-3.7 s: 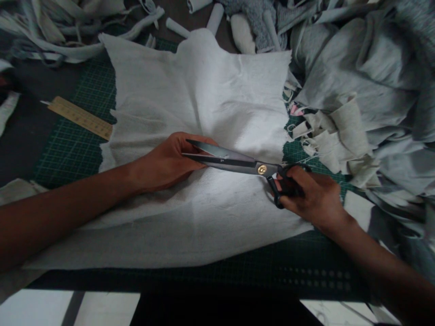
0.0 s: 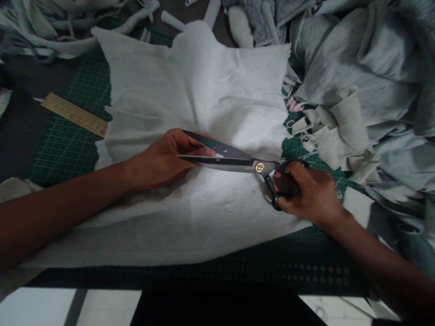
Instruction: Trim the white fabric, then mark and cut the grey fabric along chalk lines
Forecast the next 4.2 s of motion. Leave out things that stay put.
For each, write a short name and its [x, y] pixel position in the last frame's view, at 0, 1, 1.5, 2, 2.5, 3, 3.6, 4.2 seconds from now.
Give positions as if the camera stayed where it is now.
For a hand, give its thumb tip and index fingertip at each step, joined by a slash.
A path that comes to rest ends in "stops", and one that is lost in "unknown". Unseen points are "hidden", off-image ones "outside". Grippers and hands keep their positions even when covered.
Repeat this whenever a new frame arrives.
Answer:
black-handled tailor scissors: [251, 165] [251, 166] [262, 148] [273, 145] [265, 156] [265, 155] [262, 158] [260, 159]
large white fabric piece: hidden [195, 165] [194, 165] [186, 164] [176, 162] [177, 162] [180, 163] [181, 162]
right hand: [277, 183]/[280, 183] [275, 184]/[279, 182] [280, 181]/[284, 172] [283, 177]/[286, 169] [284, 176]/[287, 173] [283, 175]/[286, 173] [283, 175]/[285, 174] [287, 173]/[285, 177]

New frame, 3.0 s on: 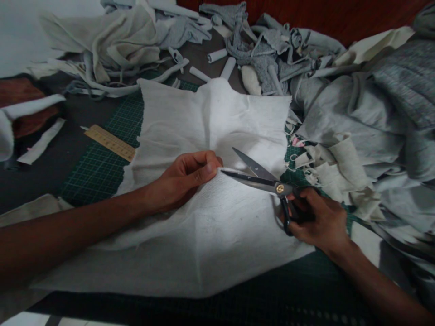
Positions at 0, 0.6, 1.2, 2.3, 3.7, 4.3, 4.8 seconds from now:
black-handled tailor scissors: [273, 185] [270, 187] [268, 189] [268, 189] [268, 191] [267, 194] [265, 194]
left hand: [226, 169]/[208, 182] [228, 175]/[212, 184] [229, 182]/[213, 183] [230, 181]/[206, 186] [229, 181]/[226, 181] [228, 187]/[217, 189] [226, 188]/[220, 187]
right hand: [290, 206]/[293, 205] [290, 206]/[293, 205] [295, 204]/[293, 208] [295, 202]/[293, 209] [293, 208]/[290, 207] [295, 208]/[291, 211] [293, 204]/[291, 214]

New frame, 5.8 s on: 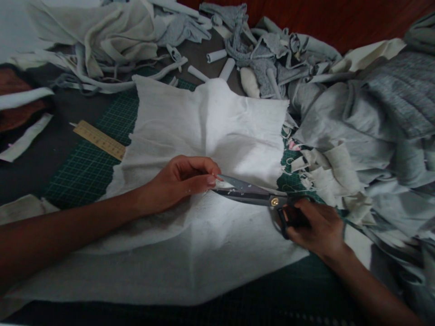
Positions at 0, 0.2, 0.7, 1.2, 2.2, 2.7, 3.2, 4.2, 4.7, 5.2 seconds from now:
left hand: [221, 183]/[217, 187] [224, 184]/[222, 183] [229, 196]/[228, 191] [224, 212]/[235, 198] [228, 205]/[226, 201] [225, 201]/[222, 208] [224, 209]/[223, 207] [220, 202]/[215, 207] [224, 202]/[228, 200] [224, 199]/[230, 191]

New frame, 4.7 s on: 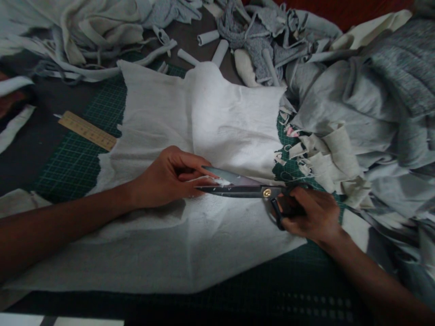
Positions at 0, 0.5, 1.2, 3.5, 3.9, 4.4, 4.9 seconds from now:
left hand: [218, 190]/[222, 188] [217, 187]/[225, 179] unknown

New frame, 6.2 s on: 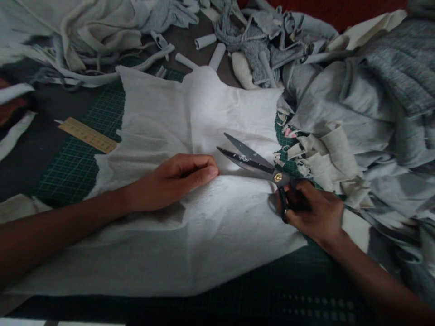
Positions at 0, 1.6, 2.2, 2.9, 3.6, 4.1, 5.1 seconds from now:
black-handled tailor scissors: [271, 173] [257, 202] [257, 205] [256, 205] [255, 202] [270, 189] [258, 206]
left hand: [219, 173]/[209, 189] [211, 199]/[206, 199] [217, 201]/[200, 203] [220, 211]/[199, 205] [224, 202]/[195, 205] [216, 207]/[202, 203] [215, 212]/[199, 210]
right hand: [289, 198]/[290, 200] [277, 203]/[283, 210] [278, 205]/[283, 211] [278, 207]/[281, 212] [282, 206]/[281, 212] [287, 202]/[287, 207] [278, 204]/[285, 213]

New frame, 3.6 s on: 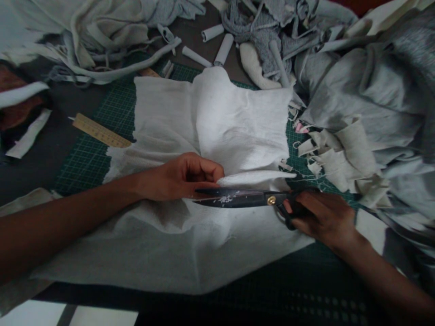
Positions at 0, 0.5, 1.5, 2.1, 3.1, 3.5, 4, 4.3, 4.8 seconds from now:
black-handled tailor scissors: [263, 199] [279, 186] [266, 203] stops
left hand: [235, 199]/[205, 200] [226, 203]/[211, 199] [225, 208]/[208, 205] [222, 203]/[208, 210] [226, 199]/[206, 207] [227, 207]/[213, 206] [224, 207]/[204, 207] [224, 205]/[209, 205] [224, 205]/[205, 207]
right hand: [291, 204]/[290, 210] [297, 200]/[298, 205] [288, 202]/[295, 210] stops

